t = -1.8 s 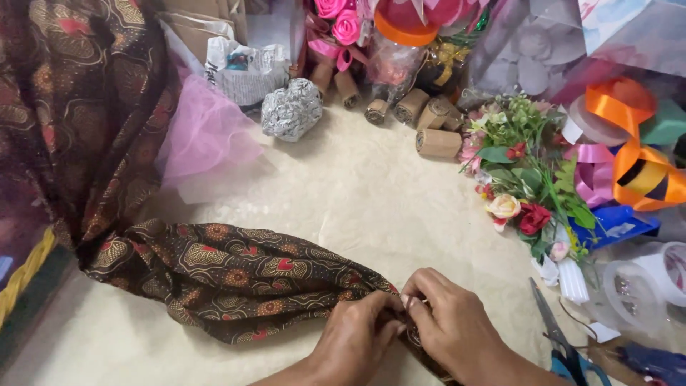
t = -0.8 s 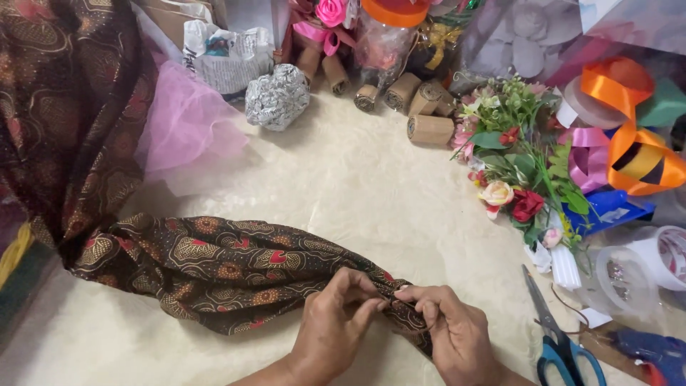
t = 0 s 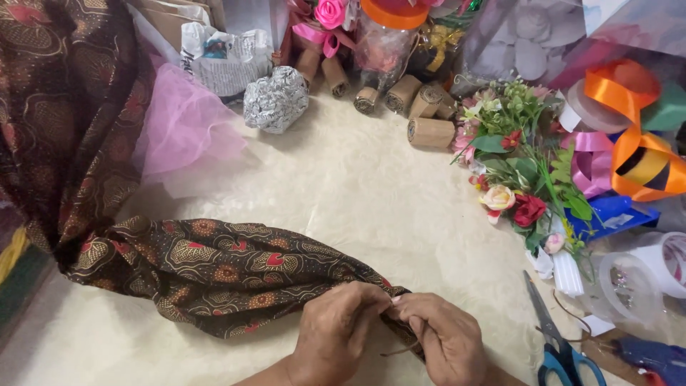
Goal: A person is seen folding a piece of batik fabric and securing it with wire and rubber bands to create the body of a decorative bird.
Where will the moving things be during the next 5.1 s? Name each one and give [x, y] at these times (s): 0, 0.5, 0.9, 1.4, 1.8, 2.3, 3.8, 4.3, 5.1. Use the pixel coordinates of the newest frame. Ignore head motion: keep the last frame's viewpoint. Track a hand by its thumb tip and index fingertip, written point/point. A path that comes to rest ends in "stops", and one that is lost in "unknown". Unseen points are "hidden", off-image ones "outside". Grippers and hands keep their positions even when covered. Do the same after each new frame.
thin brown wire: [403, 350] [402, 338] [413, 297] [392, 304] [381, 279] [391, 277] [400, 307] [394, 310] [393, 298]
left hand: [378, 303]/[384, 300] [382, 308]/[366, 298] [379, 304]/[374, 309] [383, 307]/[384, 311] [389, 306]/[394, 302] [383, 308]/[382, 304] [401, 323]/[394, 320] [386, 305]/[384, 303] [386, 306]/[392, 307]
right hand: [417, 315]/[399, 314] [407, 306]/[392, 303] [406, 307]/[392, 306] [391, 310]/[385, 314] [384, 306]/[384, 309] [392, 299]/[391, 305] [421, 297]/[406, 299] [403, 349]/[395, 344] [410, 303]/[395, 293]

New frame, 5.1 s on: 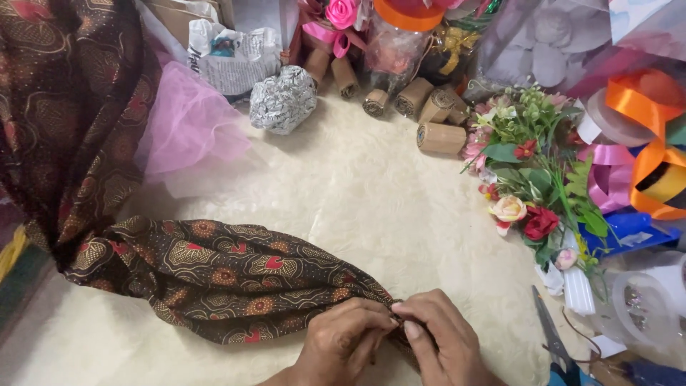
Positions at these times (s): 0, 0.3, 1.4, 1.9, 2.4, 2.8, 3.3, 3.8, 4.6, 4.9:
brown patterned batik fabric: [228, 278] [229, 278] [224, 280] [213, 285] [212, 285] stops
left hand: [386, 324]/[392, 324] [384, 324]/[391, 327] [389, 327]/[388, 333] [394, 349]/[386, 355] [393, 354]/[386, 356] [395, 354]/[387, 358] [391, 352]/[386, 353] [392, 359]/[386, 361] [391, 352]/[387, 351] [386, 349]/[385, 348]
right hand: [412, 322]/[396, 310] [404, 314]/[391, 315] [404, 323]/[387, 313] [394, 321]/[381, 328] [395, 321]/[389, 331] [396, 326]/[382, 334] [396, 321]/[392, 333] [399, 327]/[383, 332] [399, 314]/[392, 330] [399, 312]/[393, 327]

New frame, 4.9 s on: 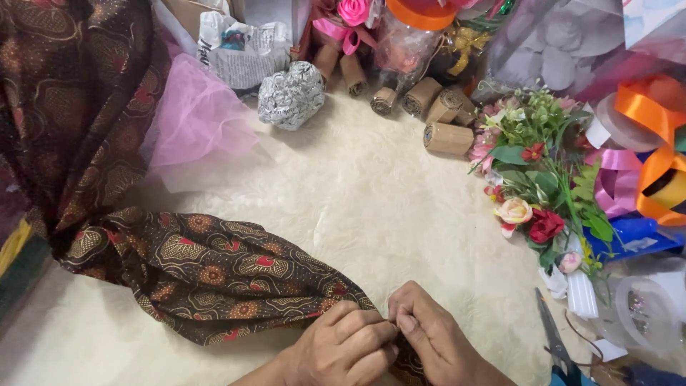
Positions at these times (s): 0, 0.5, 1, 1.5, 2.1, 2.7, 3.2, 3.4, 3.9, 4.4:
brown patterned batik fabric: [217, 276] [213, 278] [211, 281] [212, 280] [212, 282] [205, 284] stops
thin brown wire: hidden [375, 334] [371, 328] [375, 322] [372, 331] [343, 369] [336, 337] [339, 348] [343, 336] [314, 301]
left hand: [392, 350]/[390, 349] [371, 365]/[353, 374] [354, 342]/[360, 341] [366, 331]/[374, 325] [369, 335]/[372, 328] [358, 337]/[369, 358] [351, 337]/[359, 360] [353, 352]/[356, 371] [356, 348]/[358, 369] [340, 321]/[347, 340]
right hand: [404, 312]/[397, 328] [388, 310]/[387, 325] [382, 311]/[385, 325] [384, 317]/[375, 324] [385, 326]/[384, 339] [385, 319]/[386, 334] [384, 321]/[382, 329] [384, 326]/[380, 335] [375, 333]/[375, 341] [357, 349]/[359, 359]

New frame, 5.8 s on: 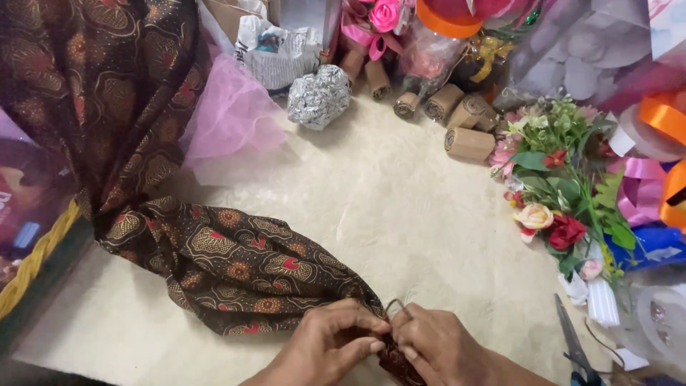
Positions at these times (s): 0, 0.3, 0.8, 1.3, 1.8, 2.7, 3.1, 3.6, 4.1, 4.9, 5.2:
thin brown wire: [393, 303] [391, 313] [388, 328] [387, 325] [383, 325] [381, 331] [381, 327] [391, 326] [386, 329] [400, 311] [404, 313]
left hand: [384, 343]/[388, 331] [388, 351]/[386, 345] [379, 339]/[389, 337] [379, 319]/[386, 322] [379, 314]/[384, 318] [379, 332]/[369, 317] [368, 328]/[371, 327] [382, 352]/[394, 327] [382, 331]/[379, 330] [374, 345]/[369, 349] [394, 335]/[386, 310]
right hand: [402, 342]/[403, 349] [385, 342]/[386, 344] [394, 328]/[377, 314] [395, 337]/[388, 328] [389, 341]/[382, 327] [389, 326]/[390, 334] [387, 326]/[392, 334] [391, 327]/[392, 329] [387, 327]/[391, 333] [414, 296]/[409, 304] [414, 301]/[421, 304]

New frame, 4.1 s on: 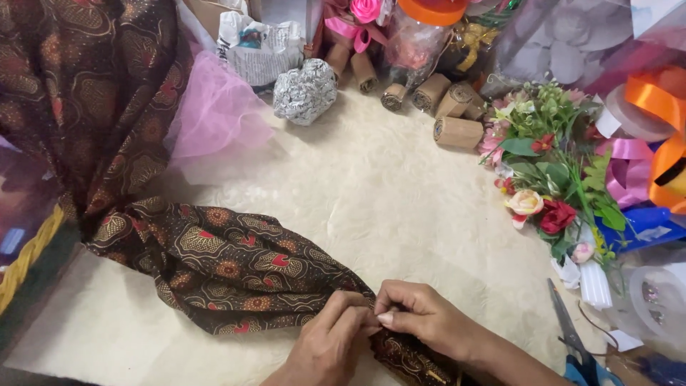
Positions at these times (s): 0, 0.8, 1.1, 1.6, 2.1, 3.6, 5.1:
brown patterned batik fabric: [233, 270] [232, 269] [235, 268] [240, 253] stops
blue-handled scissors: [571, 341] [571, 341] [571, 341] [571, 341] [572, 359] [433, 342] [573, 351]
thin brown wire: [378, 320] [393, 301] [395, 303] [408, 289] [440, 274] [439, 267] [499, 270]
left hand: [374, 322]/[371, 320] [368, 336]/[363, 340] [386, 324]/[377, 301] [391, 304]/[394, 300] [427, 290]/[420, 295] [417, 273]/[418, 284] [478, 268]/[475, 270]
right hand: [380, 318]/[384, 323] [407, 285]/[402, 294] [405, 290]/[412, 292] [562, 359]/[554, 339] outside outside/[475, 365] [556, 379]/[574, 364]

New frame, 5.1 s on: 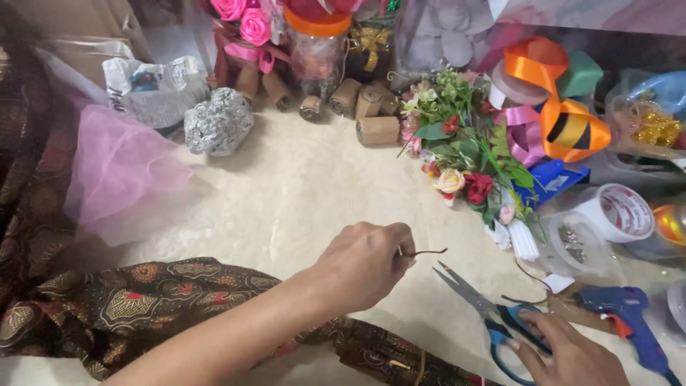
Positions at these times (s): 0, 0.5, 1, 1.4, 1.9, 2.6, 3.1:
brown patterned batik fabric: [177, 306] [177, 306] [177, 306] [178, 320] [196, 305] [231, 270] [260, 252]
blue-handled scissors: [490, 312] [527, 312] [478, 337] stops
thin brown wire: [424, 252] [432, 231] [440, 209] [440, 209] [440, 209] hidden hidden
left hand: [406, 255]/[405, 258] [516, 252]/[516, 202] unknown
right hand: [507, 334]/[520, 316] [536, 346]/[534, 319] [443, 379]/[438, 326] [446, 367]/[442, 330] [489, 261]/[471, 240] [450, 156]/[459, 120] [427, 162]/[425, 139]

